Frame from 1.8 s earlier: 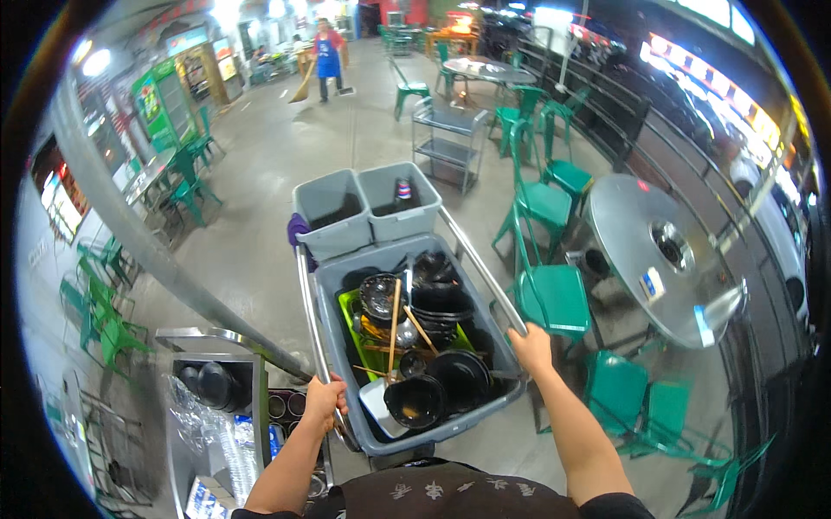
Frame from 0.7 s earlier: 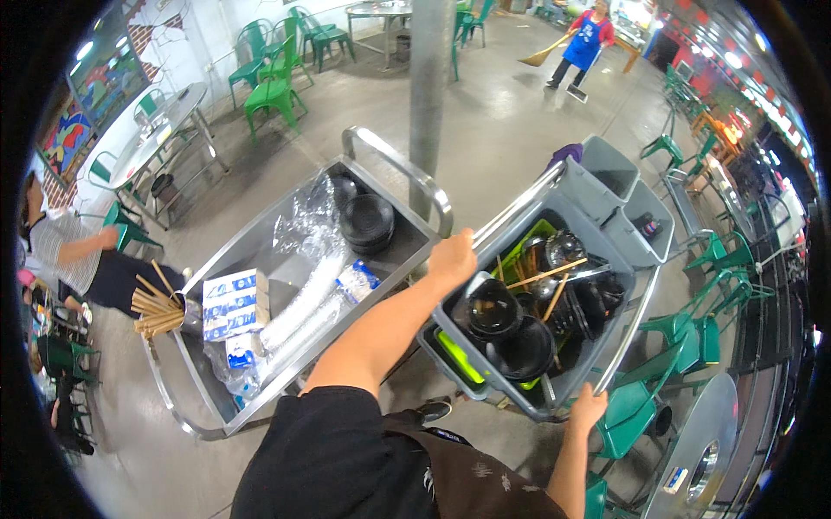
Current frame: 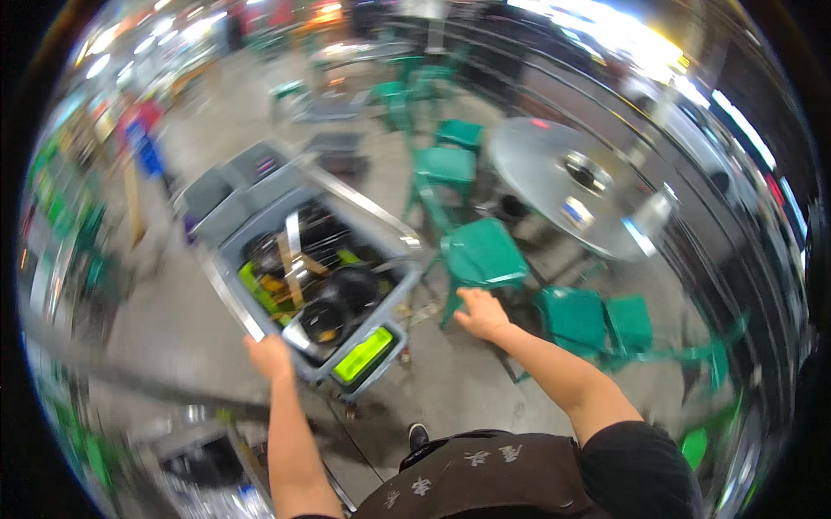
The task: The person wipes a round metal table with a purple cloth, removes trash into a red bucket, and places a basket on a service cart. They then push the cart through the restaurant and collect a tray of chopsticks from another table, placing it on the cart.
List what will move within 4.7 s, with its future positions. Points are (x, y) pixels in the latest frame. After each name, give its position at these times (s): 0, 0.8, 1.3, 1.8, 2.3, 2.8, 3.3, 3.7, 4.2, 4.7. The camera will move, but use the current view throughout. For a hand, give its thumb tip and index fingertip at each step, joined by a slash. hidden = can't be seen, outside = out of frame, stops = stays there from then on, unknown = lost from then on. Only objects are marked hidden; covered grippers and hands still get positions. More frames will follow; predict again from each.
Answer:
service cart with gray bins: (312, 272) (309, 272) (296, 273) (305, 252) (321, 242) (326, 226) stops
blue and white tissue pack: (578, 214) (578, 214) (578, 214) (584, 230) (582, 241) (464, 234) (268, 516) hidden hidden hidden
steel thermos jug: (653, 214) (653, 214) (653, 214) (653, 214) (653, 214) (653, 214) (653, 214) (653, 214) (653, 214) (666, 230)
left hand: (266, 338)/(258, 336) (256, 317)/(251, 320) (244, 313)/(235, 310) (246, 332)/(234, 319) (270, 321)/(246, 304) (450, 275)/(404, 275) outside (308, 444)/(314, 441) (423, 291)/(422, 298) (416, 373)/(413, 377)
right hand: (461, 317)/(466, 294) (575, 351)/(574, 349) (580, 311)/(588, 305) (580, 259)/(592, 232) (578, 254)/(592, 245) (483, 261)/(467, 219) (424, 354)/(374, 323) (486, 275)/(471, 243) (667, 239)/(677, 243) (687, 234)/(689, 235)

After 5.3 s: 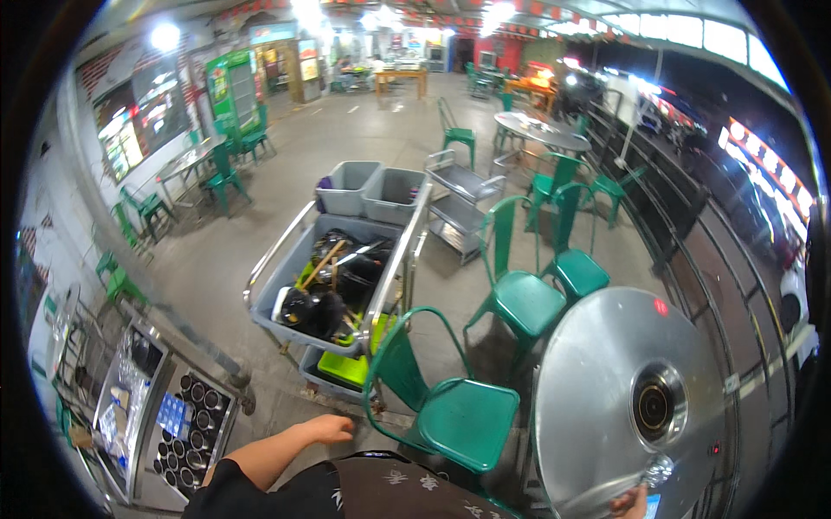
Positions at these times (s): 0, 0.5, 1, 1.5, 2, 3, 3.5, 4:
service cart with gray bins: (344, 272) (344, 272) (344, 272) (344, 272) (344, 272) (386, 284) (363, 278) (369, 273)
steel thermos jug: (626, 490) (243, 341) (112, 384) (78, 368) (102, 377) hidden hidden hidden
left hand: (350, 438)/(351, 428) (219, 394)/(249, 363) (109, 378)/(113, 382) (74, 369)/(76, 376) (100, 378)/(102, 382) (224, 289)/(225, 275) (272, 280)/(270, 278) (300, 283)/(298, 284)
right hand: (643, 486)/(630, 490) (246, 372)/(249, 366) (201, 365)/(202, 357) (242, 358)/(248, 353) (234, 365)/(243, 362) (391, 304)/(415, 300) (393, 298)/(406, 303) (415, 270)/(424, 275)

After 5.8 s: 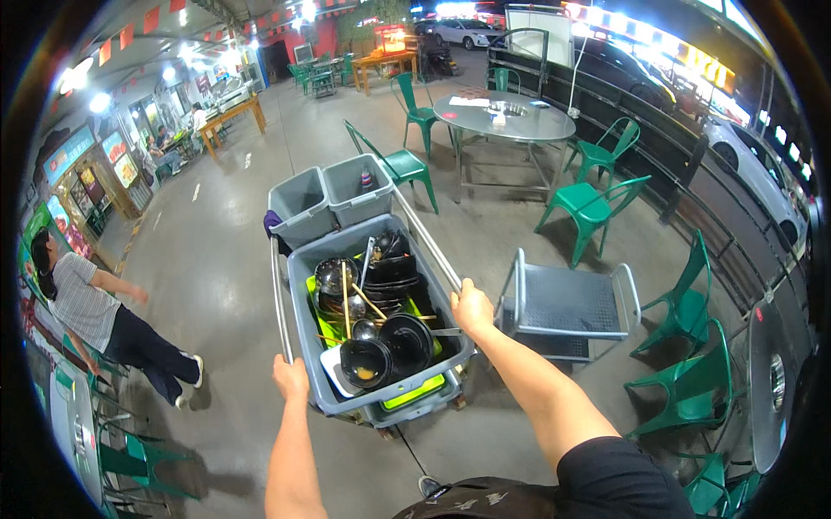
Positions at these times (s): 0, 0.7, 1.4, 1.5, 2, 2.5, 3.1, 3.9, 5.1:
service cart with gray bins: (364, 298) (364, 299) (368, 297) (361, 303) (365, 306) (375, 307) (379, 298) (369, 232) (312, 141)
left hand: (295, 360)/(288, 362) (290, 363)/(284, 366) (291, 357)/(285, 356) (290, 355)/(284, 354) (282, 352)/(276, 354) (311, 356)/(304, 355) (315, 354)/(309, 356) (324, 273)/(318, 277) (288, 161)/(284, 164)
right hand: (453, 294)/(465, 293) (445, 295)/(458, 294) (450, 306)/(465, 305) (448, 309)/(461, 309) (442, 320)/(452, 320) (467, 313)/(480, 310) (460, 297)/(472, 294) (434, 225)/(442, 223) (349, 136)/(353, 135)

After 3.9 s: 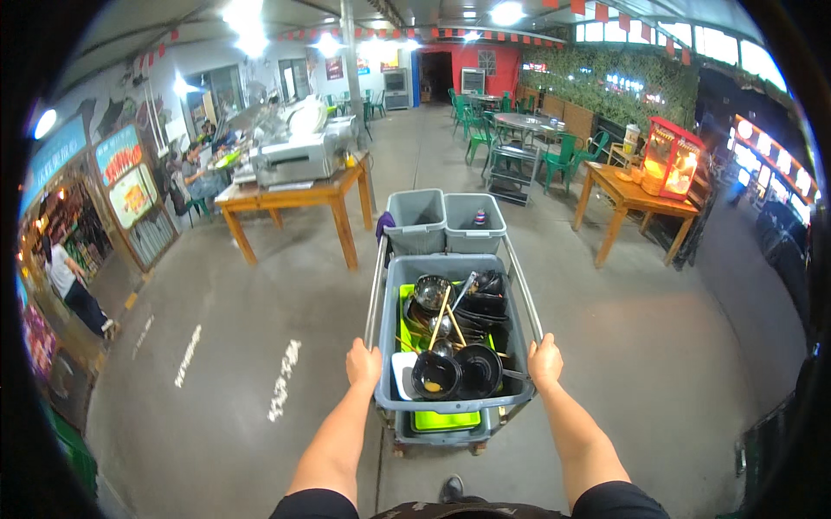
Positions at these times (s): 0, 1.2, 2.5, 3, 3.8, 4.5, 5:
service cart with gray bins: (451, 322) (435, 189) (432, 147) (422, 142) (407, 134) (393, 129) (386, 127)
left hand: (374, 349)/(365, 348) (399, 181)/(394, 182) (403, 136)/(400, 137) (392, 131)/(391, 132) (379, 125)/(381, 126) (371, 122)/(371, 122) (363, 122)/(364, 122)
right hand: (534, 343)/(545, 344) (475, 177)/(481, 178) (452, 137)/(456, 137) (433, 135)/(436, 136) (402, 128)/(404, 128) (393, 123)/(394, 123) (389, 121)/(389, 122)

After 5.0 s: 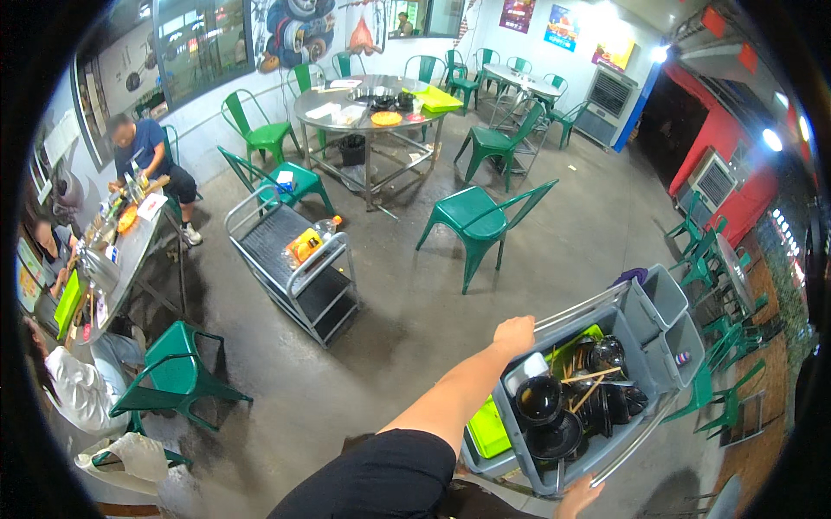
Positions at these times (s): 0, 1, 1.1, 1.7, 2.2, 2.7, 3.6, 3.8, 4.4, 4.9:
service cart with gray bins: (584, 387) (568, 344) (570, 342) (569, 323) (558, 303) stops
plastic orange juice bottle: (312, 241) (313, 250) (311, 252) (334, 197) (592, 210) (659, 265) hidden hidden hidden hidden
left hand: (527, 333)/(528, 330) (303, 275)/(287, 251) (304, 279)/(288, 254) (331, 233)/(310, 203) (534, 231)/(558, 191) (449, 232)/(458, 200) (338, 225)/(333, 217) (339, 224)/(332, 220) (371, 147)/(367, 153) (375, 141)/(373, 144)
right hand: (592, 475)/(590, 476) (589, 404)/(593, 408) (589, 400)/(596, 403) (590, 359)/(618, 353) (628, 217)/(634, 218) (679, 265)/(689, 270) (492, 209)/(494, 212) (478, 220)/(482, 224) (463, 187)/(463, 189) (472, 202)/(477, 208)

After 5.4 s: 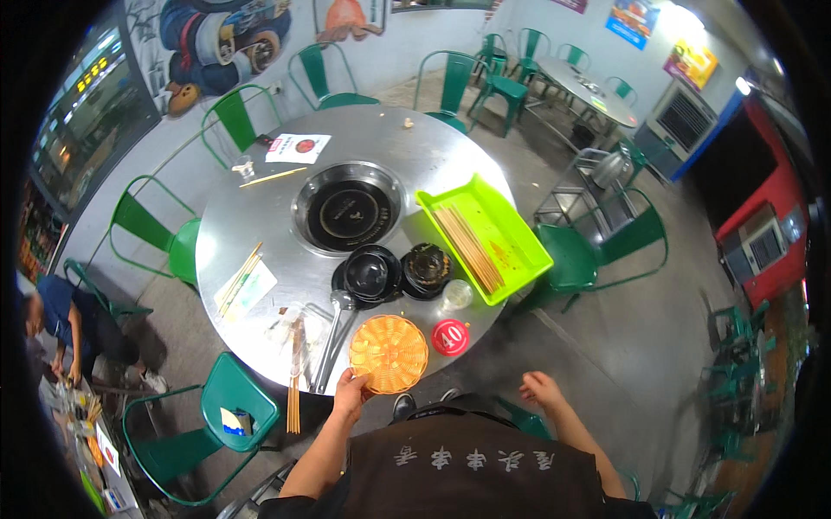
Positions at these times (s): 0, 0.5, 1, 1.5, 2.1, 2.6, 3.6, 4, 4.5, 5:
round orange woven basket: (388, 354) (390, 353) (399, 455) outside outside outside outside outside outside outside
lime green tray of chopsticks: (484, 239) (483, 238) (488, 209) (354, 244) outside outside outside hidden hidden hidden
left hand: (367, 375)/(365, 368) (384, 389)/(378, 385) (409, 474)/(400, 474) outside outside outside outside outside outside outside
right hand: (527, 376)/(523, 378) (514, 276)/(507, 282) (527, 255)/(522, 259) (445, 292)/(440, 298) (335, 476)/(324, 473) outside outside outside outside outside

